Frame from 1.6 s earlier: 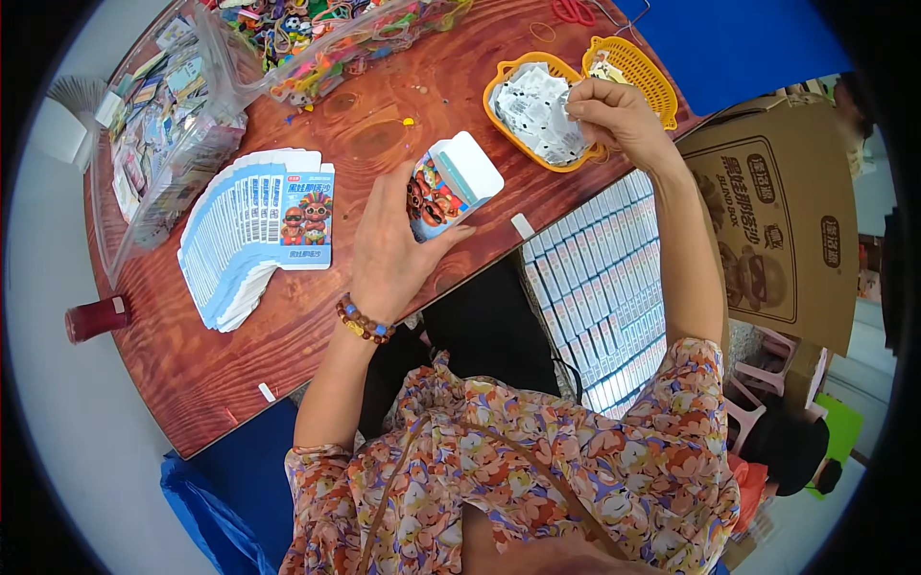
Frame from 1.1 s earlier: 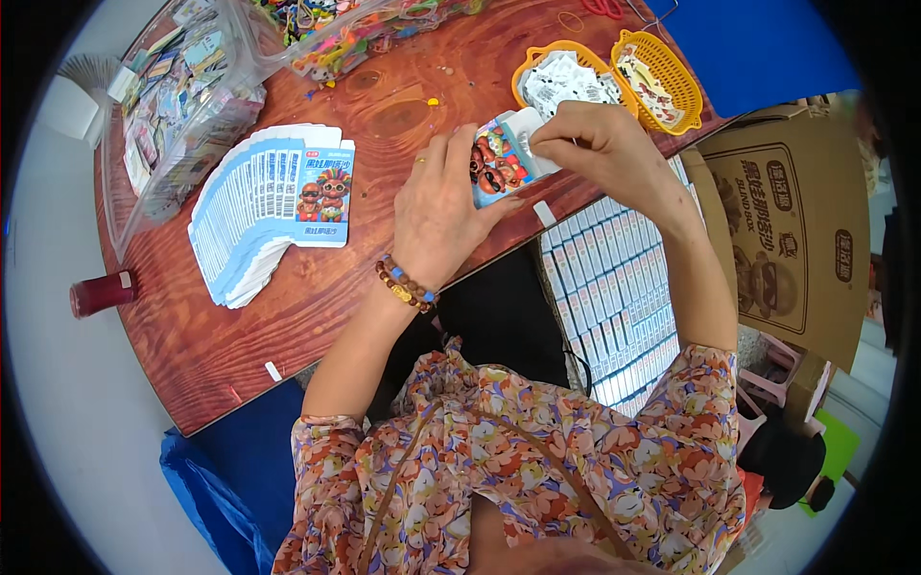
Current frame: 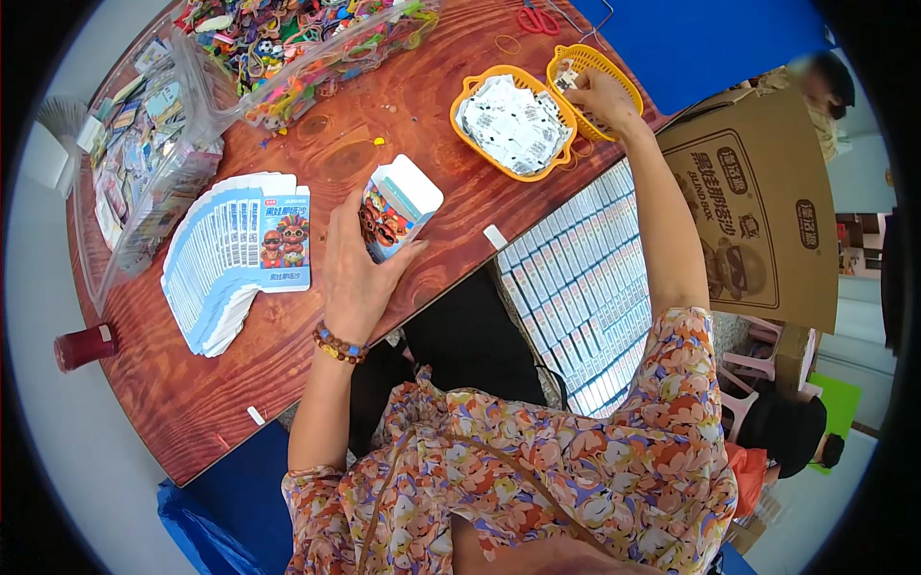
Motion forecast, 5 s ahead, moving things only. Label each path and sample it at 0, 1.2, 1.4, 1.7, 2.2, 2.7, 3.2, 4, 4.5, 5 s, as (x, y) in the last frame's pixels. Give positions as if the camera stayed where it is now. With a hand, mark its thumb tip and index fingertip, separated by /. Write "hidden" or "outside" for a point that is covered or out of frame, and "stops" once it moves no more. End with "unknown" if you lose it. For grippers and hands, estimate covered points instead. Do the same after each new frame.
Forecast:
blue cartoon blind box: (394, 211) (354, 219) (352, 222) (357, 258) (356, 284) (357, 293) (361, 296) (369, 303) stops
left hand: (418, 244)/(366, 186) (388, 244)/(311, 208) (377, 244)/(302, 209) (348, 270)/(308, 226) (350, 292)/(326, 253) (356, 301)/(326, 259) (362, 299)/(319, 255) (369, 301)/(346, 251) (366, 298)/(340, 249) (360, 291)/(342, 250)
right hand: (567, 93)/(577, 96) (386, 235)/(365, 210) (376, 246)/(362, 211) (388, 235)/(366, 213) (372, 248)/(357, 237) (363, 253)/(347, 247) (375, 263)/(355, 253) (392, 274)/(361, 261) (411, 268)/(382, 243) (407, 284)/(381, 263)

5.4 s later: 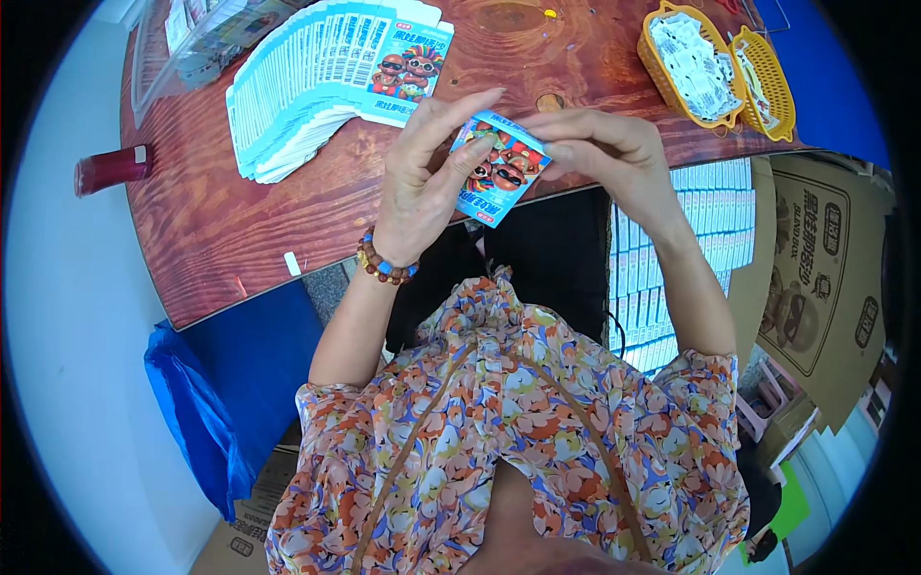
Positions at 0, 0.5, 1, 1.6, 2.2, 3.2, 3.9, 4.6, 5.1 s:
blue cartoon blind box: (498, 170) (493, 169) (494, 130) (493, 131) (496, 135) (489, 114) (476, 121) (480, 182) (477, 187)
left hand: (489, 143)/(493, 93) (491, 148)/(504, 97) (506, 160)/(465, 65) (508, 167)/(464, 66) (511, 173)/(473, 74) (511, 152)/(440, 55) (506, 144)/(418, 48) (449, 158)/(454, 125) (445, 163)/(451, 141)
right hand: (552, 156)/(528, 126) (542, 158)/(513, 135) (535, 120)/(513, 99) (533, 132)/(511, 115) (526, 139)/(508, 117) (509, 140)/(503, 84) (504, 119)/(497, 81) (493, 149)/(477, 111) (487, 159)/(468, 126)

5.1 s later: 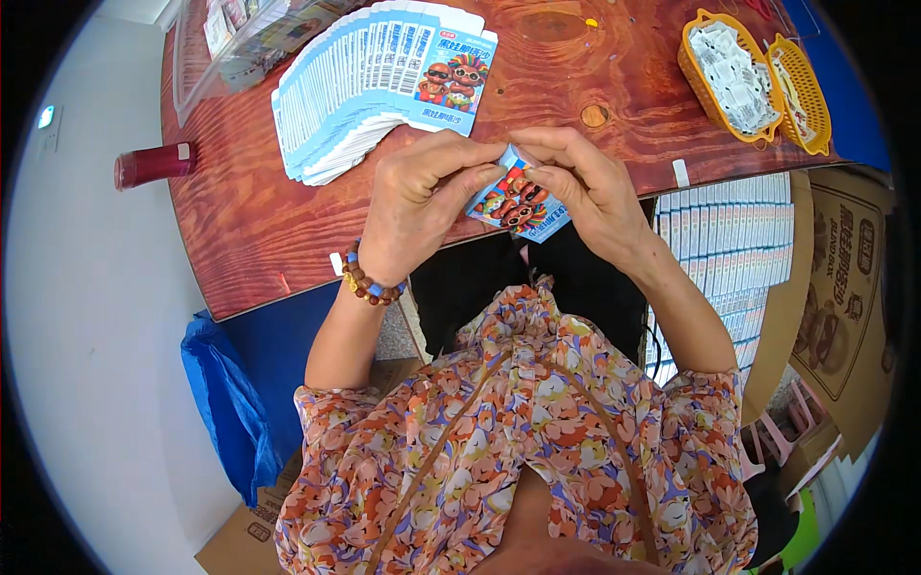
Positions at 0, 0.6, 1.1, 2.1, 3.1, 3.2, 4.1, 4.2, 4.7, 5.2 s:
blue cartoon blind box: (522, 198) (529, 196) (536, 182) (592, 229) (732, 323) (711, 315) hidden hidden hidden hidden
left hand: (491, 173)/(497, 152) (494, 181)/(510, 142) (517, 193)/(497, 136) (581, 217)/(595, 181) (582, 239)/(600, 210) (578, 240)/(595, 210) (601, 495)/(732, 473) unknown
right hand: (533, 171)/(514, 137) (538, 158)/(524, 128) (557, 158)/(545, 122) (622, 220)/(618, 193) (736, 326)/(739, 318) (714, 327)/(720, 318) unknown

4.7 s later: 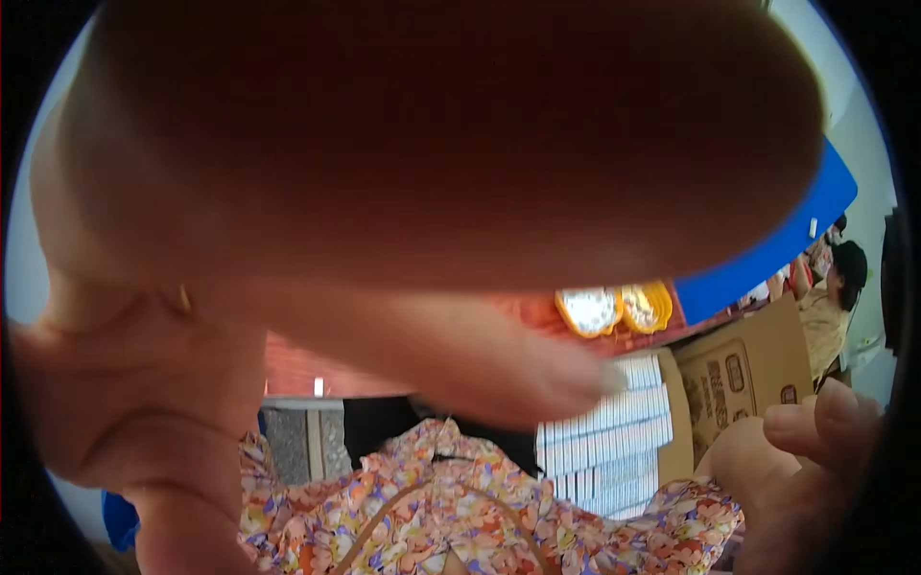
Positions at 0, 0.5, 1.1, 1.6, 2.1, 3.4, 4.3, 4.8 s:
blue cartoon blind box: (411, 302) (411, 302) (411, 302) (411, 302) (411, 302) (410, 304) (412, 296) (403, 279)
right hand: (753, 420)/(757, 416) (755, 358)/(761, 345) (790, 337)/(789, 315) (783, 349)/(775, 330) unknown

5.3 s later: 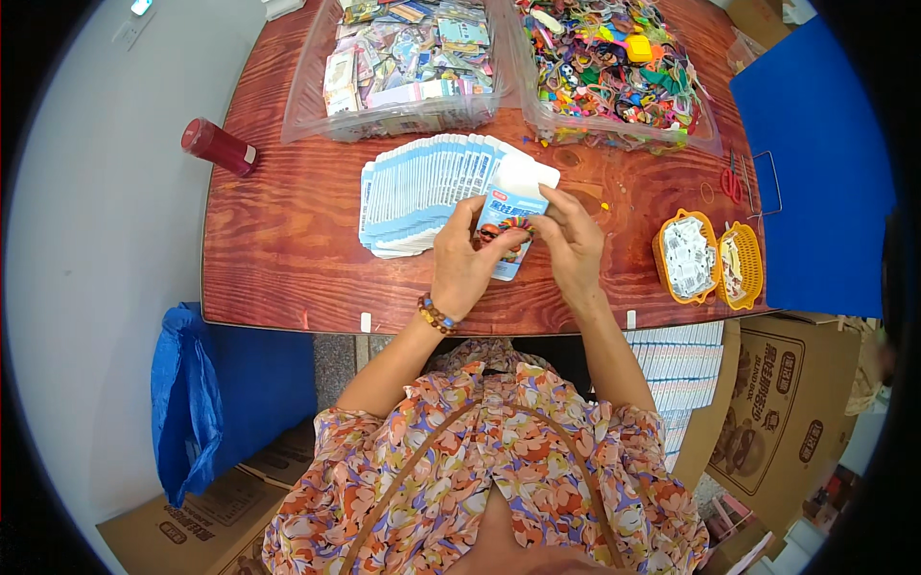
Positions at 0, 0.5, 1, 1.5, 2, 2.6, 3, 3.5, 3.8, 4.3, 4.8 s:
blue cartoon blind box: (511, 220) (511, 242) (522, 261) (524, 272) (523, 275) (527, 278) (522, 276) (460, 223) (380, 201) (375, 227) (397, 218)
lilac scalloped card: hidden hidden hidden hidden hidden hidden hidden (390, 98) (390, 98) (405, 90) (435, 67)
left hand: (519, 236)/(487, 201) (499, 246)/(488, 200) (511, 267)/(508, 226) (516, 272)/(511, 225) (517, 272)/(508, 216) (516, 273)/(515, 230) (507, 271)/(510, 235) (490, 236)/(418, 174) (423, 219)/(358, 176) (414, 241)/(355, 198) (430, 235)/(376, 189)
right hand: (539, 219)/(539, 193) (540, 221)/(536, 215) (555, 217)/(549, 221) (547, 230)/(538, 223) (548, 237)/(538, 227) (551, 254)/(542, 233) (543, 245)/(534, 230) (483, 202)/(469, 199) (427, 92)/(438, 87) (425, 91)/(435, 75) (451, 47)/(457, 48)

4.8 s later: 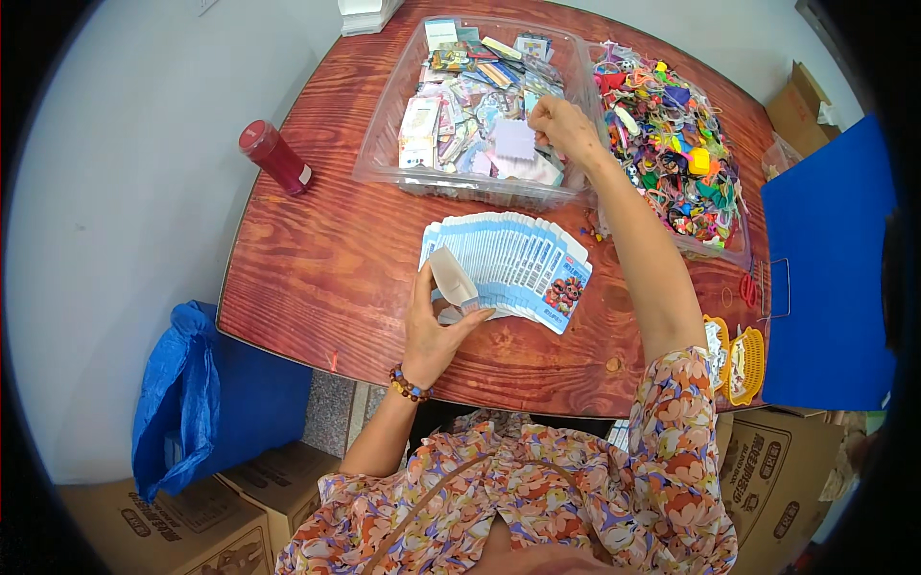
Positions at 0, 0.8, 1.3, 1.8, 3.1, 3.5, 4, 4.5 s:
blue cartoon blind box: (455, 285) (536, 277) (555, 272) (574, 287) hidden (589, 278) (603, 302) (621, 329)
lilac scalloped card: (514, 139) (559, 248) hidden hidden hidden hidden hidden hidden
left hand: (489, 310)/(443, 253) (546, 303)/(509, 238) (542, 305)/(527, 244) (565, 318)/(557, 262) unknown
right hand: (533, 123)/(537, 124) (593, 252)/(595, 240) (604, 281)/(611, 264) (656, 192)/(658, 183) (660, 208)/(652, 207) (655, 216)/(654, 208) (719, 321)/(721, 314) (700, 353)/(704, 350)

